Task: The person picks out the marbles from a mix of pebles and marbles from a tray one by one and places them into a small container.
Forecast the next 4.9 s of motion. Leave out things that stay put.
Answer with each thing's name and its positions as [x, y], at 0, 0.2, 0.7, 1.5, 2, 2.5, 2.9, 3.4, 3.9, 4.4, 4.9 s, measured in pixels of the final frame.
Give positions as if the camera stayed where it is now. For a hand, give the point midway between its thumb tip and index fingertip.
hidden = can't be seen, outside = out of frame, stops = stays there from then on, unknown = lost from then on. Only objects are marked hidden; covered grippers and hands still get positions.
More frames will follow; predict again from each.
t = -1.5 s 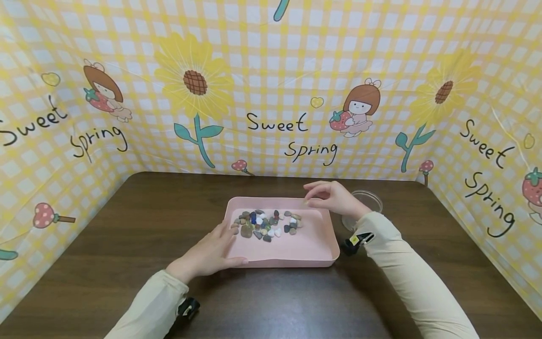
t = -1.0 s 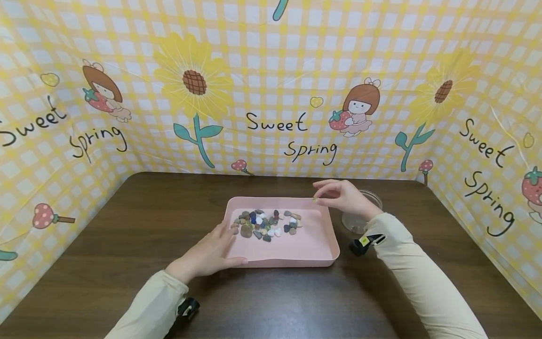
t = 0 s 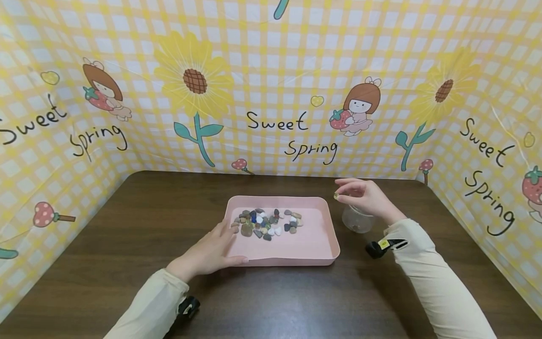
yellowish glass marble: [336, 197] [340, 197] [350, 197] [358, 201] [360, 203] [361, 204] hidden hidden hidden hidden hidden
right hand: [326, 196] [330, 196] [339, 196] [348, 200] [350, 202] [351, 204] [350, 200] [335, 196] [307, 197] [290, 198] [276, 202]

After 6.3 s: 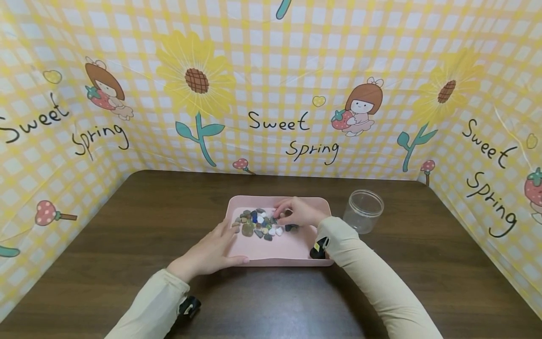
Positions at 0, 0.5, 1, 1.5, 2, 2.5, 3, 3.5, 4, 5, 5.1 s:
pale green glass marble: hidden [276, 222] [276, 219] [279, 214] [282, 211] [287, 208] [292, 204] [298, 201] [307, 200] [333, 198] [335, 197]
right hand: [268, 219] [267, 221] [267, 218] [271, 213] [274, 208] [278, 205] [284, 202] [290, 200] [298, 200] [323, 196] [325, 195]

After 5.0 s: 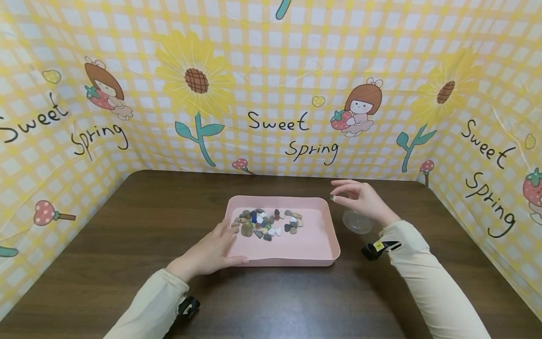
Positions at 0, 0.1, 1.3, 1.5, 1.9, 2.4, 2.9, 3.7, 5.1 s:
pale green glass marble: [332, 198] [334, 197] [359, 193] [362, 194] [364, 195] [367, 198] hidden hidden hidden
right hand: [322, 196] [324, 195] [348, 192] [350, 192] [354, 193] [356, 194] [358, 195] [324, 185] [272, 200]

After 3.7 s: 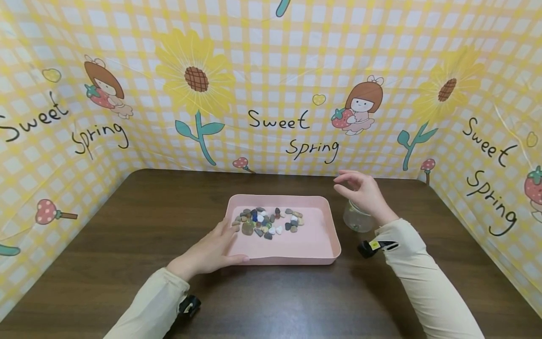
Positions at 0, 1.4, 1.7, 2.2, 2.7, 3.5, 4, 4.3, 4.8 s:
dark red glass marble: hidden hidden hidden hidden hidden [276, 218] [275, 214] [277, 212] [280, 207]
right hand: [325, 184] [273, 198] [270, 203] [269, 211] [269, 214] [268, 217] [268, 213] [270, 210] [272, 207]

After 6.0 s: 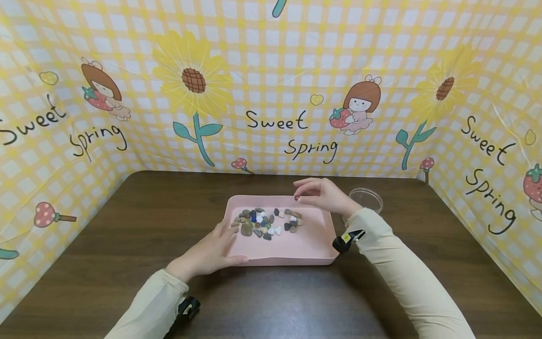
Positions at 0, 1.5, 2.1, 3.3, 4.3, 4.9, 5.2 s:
dark red glass marble: [296, 198] [339, 194] [357, 193] [368, 195] hidden hidden hidden
right hand: [287, 198] [328, 193] [346, 190] [359, 193] [325, 184] [288, 194] [275, 199]

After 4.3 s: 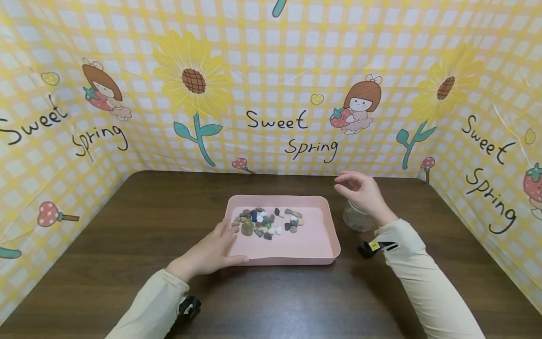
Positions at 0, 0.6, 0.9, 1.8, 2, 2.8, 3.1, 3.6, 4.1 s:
green glass marble: [268, 225] [268, 225] [268, 225] [268, 225] [268, 225] [269, 224] [269, 221] [272, 214] [277, 208]
right hand: [326, 184] [288, 194] [276, 199] [260, 216] [259, 220] [259, 223] [260, 220] [263, 213] [269, 208]

